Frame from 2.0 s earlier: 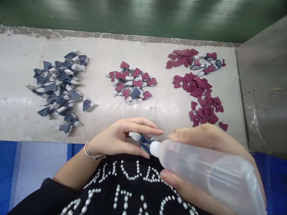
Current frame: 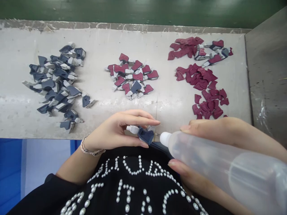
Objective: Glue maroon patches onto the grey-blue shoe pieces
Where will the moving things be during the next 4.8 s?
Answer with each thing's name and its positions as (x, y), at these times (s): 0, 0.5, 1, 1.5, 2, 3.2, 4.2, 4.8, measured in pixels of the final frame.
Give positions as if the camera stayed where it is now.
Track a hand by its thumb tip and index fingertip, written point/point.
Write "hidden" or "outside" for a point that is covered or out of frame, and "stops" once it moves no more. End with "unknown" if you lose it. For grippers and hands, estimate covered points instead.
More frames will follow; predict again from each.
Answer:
clear plastic glue bottle: hidden hidden (244, 127) (159, 100) stops
grey-blue shoe piece: (144, 134) (143, 134) (136, 128) (136, 119) (136, 120) (144, 119) (145, 128) (146, 131)
maroon patch: hidden hidden hidden hidden hidden (151, 123) (147, 129) hidden
left hand: (147, 147)/(164, 123) (148, 148)/(163, 122) (142, 140)/(149, 119) (141, 127)/(135, 118) (143, 125)/(137, 116) (145, 123)/(142, 120) (146, 133)/(143, 129) (141, 134)/(145, 128)

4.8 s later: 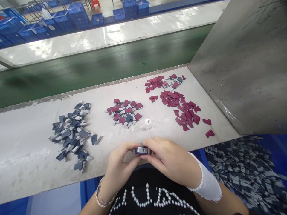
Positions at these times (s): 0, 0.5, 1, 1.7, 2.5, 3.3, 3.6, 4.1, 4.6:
clear plastic glue bottle: (147, 124) (147, 124) (147, 124) (147, 124) (147, 124) (161, 125) (181, 133) (170, 126) (166, 127)
grey-blue shoe piece: (142, 150) (143, 162) (144, 163) (145, 154) hidden hidden hidden hidden hidden
grey-blue shoe piece: hidden hidden hidden hidden hidden (118, 129) (133, 144) (131, 155) (131, 142)
left hand: (141, 154)/(141, 148) (147, 160)/(144, 161) (144, 164)/(144, 168) (143, 155)/(138, 155) (78, 122)/(80, 117) (111, 125)/(113, 119) (138, 153)/(133, 127) (133, 137)/(131, 152) (133, 140)/(125, 129)
right hand: (145, 155)/(144, 156) (146, 164)/(151, 170) (146, 166)/(153, 170) (153, 155)/(152, 148) unknown

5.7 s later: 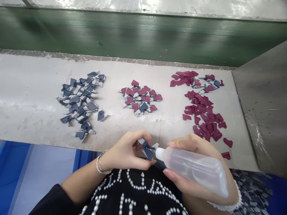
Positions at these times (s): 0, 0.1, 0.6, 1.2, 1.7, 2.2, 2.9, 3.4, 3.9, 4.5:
clear plastic glue bottle: (193, 168) (190, 168) (183, 164) (185, 165) (185, 176) (190, 181) (196, 189) (197, 189) (196, 185) (197, 191)
left hand: (153, 162)/(149, 148) (152, 162)/(149, 148) (153, 162)/(149, 147) (153, 162)/(149, 147) (150, 160)/(149, 147) (147, 159)/(149, 148) (149, 158)/(150, 147) (149, 158)/(151, 147) (149, 158)/(150, 147) (149, 155)/(150, 145)
right hand: (163, 168)/(171, 150) (158, 167)/(169, 152) (156, 160)/(167, 152) (159, 160)/(168, 158) (155, 170)/(168, 166) (156, 172)/(172, 166) (156, 178)/(176, 177) (157, 179)/(177, 175) (159, 179)/(180, 171) (160, 183)/(175, 176)

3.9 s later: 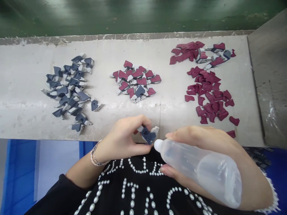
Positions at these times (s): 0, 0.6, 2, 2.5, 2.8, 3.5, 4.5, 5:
clear plastic glue bottle: (200, 169) (200, 173) (229, 148) (163, 101) (161, 99) stops
grey-blue shoe piece: (148, 134) (147, 133) (141, 130) (137, 125) (140, 124) (145, 126) (147, 120) (148, 125)
maroon patch: hidden hidden hidden hidden (191, 96) (180, 114) (151, 122) (149, 127)
left hand: (148, 144)/(148, 133) (148, 141)/(148, 131) (150, 140)/(140, 126) (144, 134)/(136, 122) (143, 129)/(138, 121) (149, 131)/(141, 124) (152, 127)/(146, 121) (152, 135)/(145, 125)
right hand: (158, 165)/(181, 157) (159, 169)/(176, 160) (183, 150)/(185, 124) (159, 105)/(159, 95) (188, 98)/(186, 92) (180, 111)/(176, 112) (155, 118)/(159, 122) (153, 123)/(156, 122)

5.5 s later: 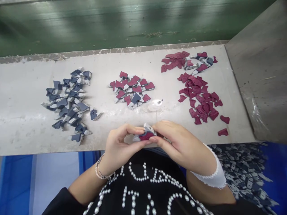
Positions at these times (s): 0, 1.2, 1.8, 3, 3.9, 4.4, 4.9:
clear plastic glue bottle: (155, 105) (155, 105) (155, 105) (155, 105) (157, 104) (197, 147) (198, 148)
grey-blue shoe piece: (145, 134) (149, 143) (148, 145) (141, 111) stops
grey-blue shoe piece: (94, 115) (94, 115) (94, 115) hidden (118, 115) (133, 124) (141, 133)
left hand: (147, 142)/(141, 135) (149, 145)/(144, 148) (148, 148)/(144, 148) (100, 104)/(97, 97) (115, 118)/(117, 115) (128, 121)/(134, 112) (150, 144)/(143, 123)
right hand: (150, 136)/(161, 145) (145, 146)/(160, 151) (150, 149)/(152, 154) (266, 121)/(202, 90) (154, 108)/(153, 104) (179, 160)/(176, 132) (178, 160)/(184, 137)

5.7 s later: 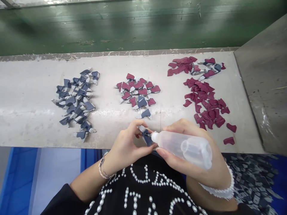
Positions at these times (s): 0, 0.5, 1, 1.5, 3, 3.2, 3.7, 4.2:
clear plastic glue bottle: (184, 148) (184, 146) (182, 149) (183, 150) (185, 156) (185, 161) (186, 160) (189, 156)
left hand: (155, 146)/(148, 129) (153, 143)/(148, 129) (152, 141)/(149, 128) (151, 143)/(150, 129) (147, 140)/(148, 127) (151, 141)/(147, 127) (151, 140)/(146, 127) (152, 142)/(146, 127)
right hand: (157, 149)/(166, 141) (157, 147)/(165, 139) (155, 149)/(164, 140) (157, 151)/(162, 143) (157, 159)/(165, 151) (156, 162)/(161, 148) (157, 157)/(164, 149) (160, 154)/(167, 145)

